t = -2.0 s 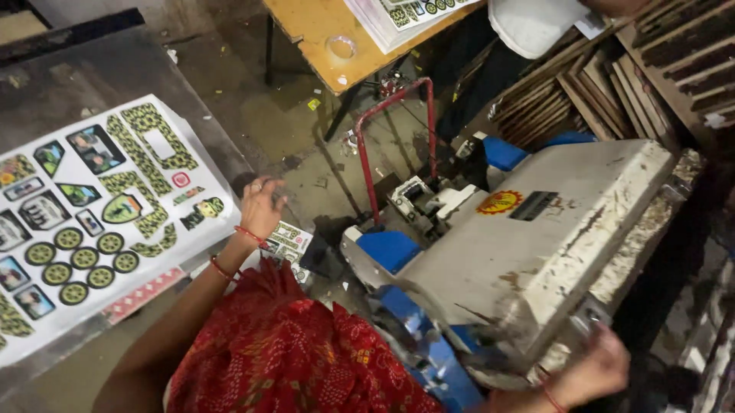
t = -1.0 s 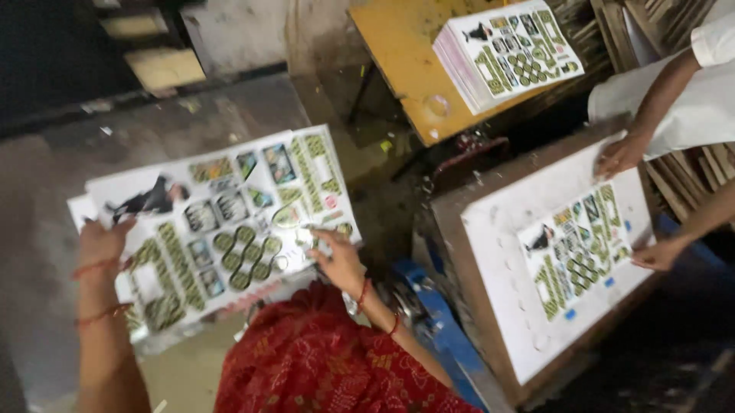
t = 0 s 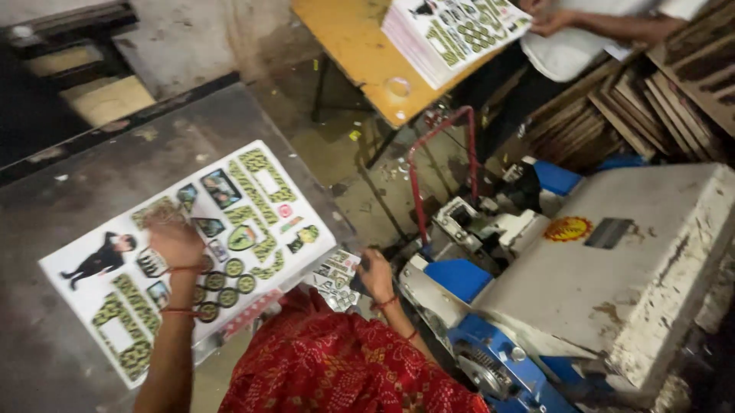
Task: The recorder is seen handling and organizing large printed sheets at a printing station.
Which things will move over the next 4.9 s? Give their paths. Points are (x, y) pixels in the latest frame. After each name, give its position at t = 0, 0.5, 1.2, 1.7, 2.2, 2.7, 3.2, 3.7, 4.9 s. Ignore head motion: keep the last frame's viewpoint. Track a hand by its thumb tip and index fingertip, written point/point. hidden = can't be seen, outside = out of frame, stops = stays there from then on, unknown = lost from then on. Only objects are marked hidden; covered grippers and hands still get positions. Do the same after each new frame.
printed sticker sheet: hidden hidden (448, 196) (196, 257) (203, 264) (184, 259) (184, 259) (184, 259) hidden
printed sticker sheet: (459, 23) (459, 23) (459, 23) (459, 23) (459, 23) (459, 23) (459, 23) (390, 210) (163, 265)
left hand: (190, 222)/(170, 213) (376, 227)/(375, 213) (380, 214)/(372, 209) (77, 270)/(61, 276) (77, 245)/(83, 241) (310, 222)/(305, 207) (401, 241)/(397, 229) (320, 230)/(316, 219) (79, 234)/(63, 227)
right hand: (354, 268)/(359, 247) (697, 328)/(685, 321) (413, 244)/(418, 222) (293, 257)/(293, 229) (321, 255)/(329, 222) (419, 279)/(415, 278) (651, 285)/(640, 285) (387, 255)/(387, 238) (317, 258)/(328, 226)

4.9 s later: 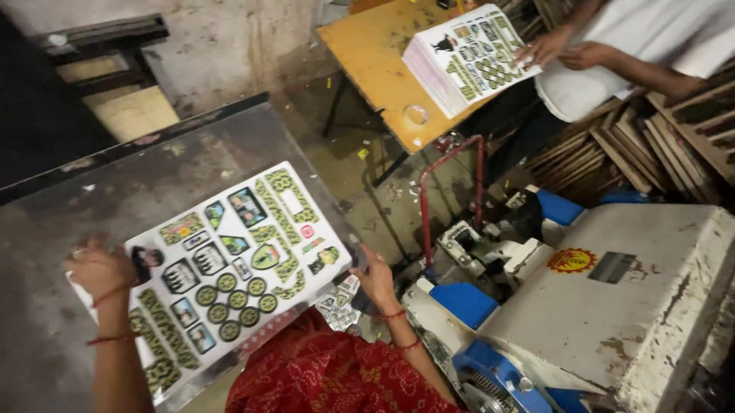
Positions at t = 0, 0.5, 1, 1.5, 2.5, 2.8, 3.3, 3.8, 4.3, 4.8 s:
printed sticker sheet: (212, 275) (239, 271) (239, 271) (239, 271) hidden hidden hidden hidden hidden hidden
printed sticker sheet: hidden hidden (603, 250) (305, 240) (203, 281) (205, 282) (205, 282) (205, 282) hidden hidden
printed sticker sheet: (478, 53) (478, 53) (478, 53) (478, 53) (478, 53) (478, 53) (478, 53) (412, 229) (180, 275) (193, 278)
left hand: (125, 242)/(111, 234) (381, 239)/(378, 222) (445, 272)/(441, 256) (207, 253)/(180, 252) (113, 251)/(96, 251) (318, 234)/(316, 218) (423, 267)/(420, 255) (321, 249)/(308, 235) (50, 288)/(17, 290) (73, 258)/(77, 251)
right hand: (351, 272)/(362, 241) (626, 329)/(613, 331) (530, 257)/(536, 262) (391, 259)/(389, 245) (346, 276)/(358, 245) (440, 301)/(439, 300) (642, 284)/(625, 291) (403, 279)/(404, 258) (297, 286)/(299, 245) (322, 279)/(334, 238)

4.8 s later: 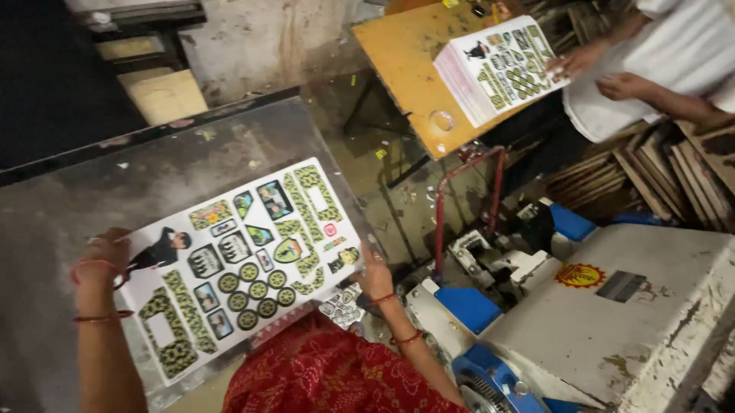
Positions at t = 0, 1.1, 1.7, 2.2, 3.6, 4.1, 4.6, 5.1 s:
printed sticker sheet: hidden (625, 281) (276, 264) (240, 272) (250, 265) (250, 265) hidden hidden
printed sticker sheet: (509, 64) (509, 64) (509, 64) hidden (625, 278) (326, 256) (215, 272) (231, 274)
left hand: (126, 237)/(128, 231) (447, 278)/(444, 263) (163, 254)/(153, 257) (118, 243)/(115, 232) (449, 282)/(449, 267) (202, 242)/(194, 244) (95, 250)/(79, 239) (138, 235)/(118, 228)
right hand: (353, 277)/(367, 239) (558, 273)/(574, 276) (357, 270)/(357, 250) (350, 285)/(359, 237) (550, 271)/(562, 278) (391, 269)/(388, 254) (343, 284)/(352, 232) (358, 281)/(370, 256)

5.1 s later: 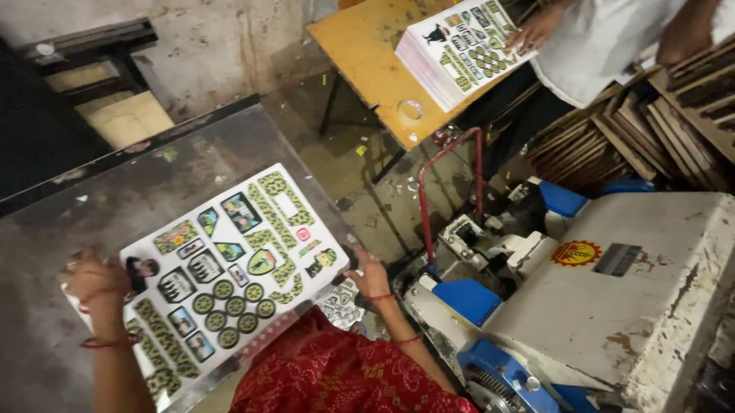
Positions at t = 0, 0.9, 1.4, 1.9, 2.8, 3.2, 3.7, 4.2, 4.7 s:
printed sticker sheet: hidden (590, 248) (305, 249) (191, 285) (193, 279) (193, 279) (193, 279) hidden hidden
printed sticker sheet: (471, 44) (471, 44) (471, 44) (471, 44) (471, 44) (471, 44) (396, 232) (164, 286) (166, 286)
left hand: (120, 254)/(100, 249) (433, 269)/(434, 256) (197, 250)/(186, 255) (62, 285)/(27, 271) (334, 237)/(327, 223) (418, 264)/(416, 251) (295, 234)/(293, 223) (46, 290)/(1, 298) (47, 263)/(50, 262)
right hand: (346, 274)/(355, 249) (541, 251)/(554, 260) (381, 265)/(377, 249) (320, 279)/(324, 222) (503, 298)/(497, 292) (627, 287)/(627, 293) (387, 281)/(387, 262) (286, 289)/(286, 242) (311, 277)/(321, 239)

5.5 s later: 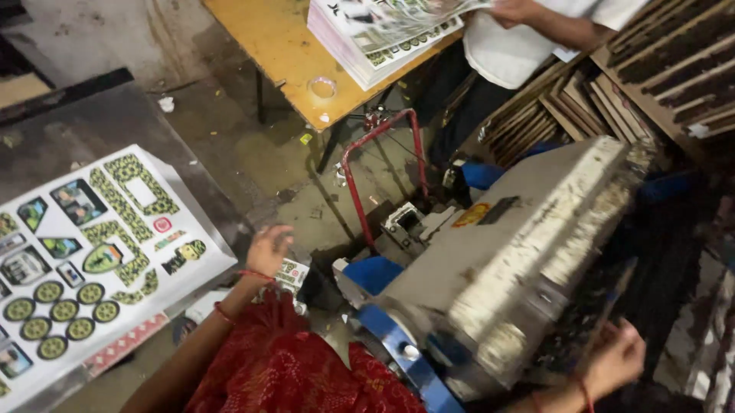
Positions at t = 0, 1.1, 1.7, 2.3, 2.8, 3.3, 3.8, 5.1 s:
printed sticker sheet: hidden (44, 279) (65, 270) (56, 270) (56, 270) (56, 270) hidden hidden
printed sticker sheet: (402, 14) (402, 14) hidden hidden (497, 224) (118, 223) outside (46, 256)
left hand: (290, 235)/(287, 225) outside outside (269, 238)/(265, 219) (351, 259)/(351, 244) (29, 223)/(11, 226) outside (307, 248)/(309, 234)
right hand: (619, 322)/(605, 319) (161, 274)/(164, 236) (214, 269)/(224, 226) (525, 318)/(525, 314) (429, 237)/(434, 231) (241, 237)/(241, 221) (205, 260)/(206, 204) (552, 271)/(545, 272)

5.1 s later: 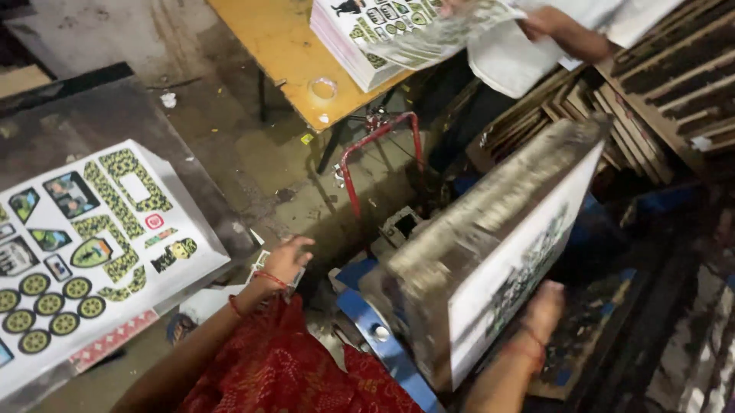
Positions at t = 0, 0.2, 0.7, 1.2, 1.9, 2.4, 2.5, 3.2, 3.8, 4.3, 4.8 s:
printed sticker sheet: (528, 275) (487, 236) (116, 244) (57, 278) (38, 277) (38, 277) (38, 277) hidden hidden hidden hidden
printed sticker sheet: (442, 32) (442, 32) (442, 32) (442, 32) (442, 32) (442, 32) (442, 32) (63, 257) (58, 288) (37, 285) (37, 285)
left hand: (310, 255)/(312, 241) (334, 266)/(334, 247) (0, 258)/outside outside (137, 226)/(127, 207) (274, 243)/(272, 226) (301, 249)/(301, 234) outside outside (75, 238)/(62, 222) (257, 239)/(255, 223)
right hand: (552, 282)/(545, 284) (418, 236)/(433, 240) (215, 262)/(216, 245) (194, 268)/(194, 217) (273, 291)/(274, 283) (593, 300)/(589, 299) (535, 260)/(525, 258) (155, 269)/(156, 252) (190, 280)/(200, 237) (257, 297)/(260, 284) (624, 356)/(615, 350)

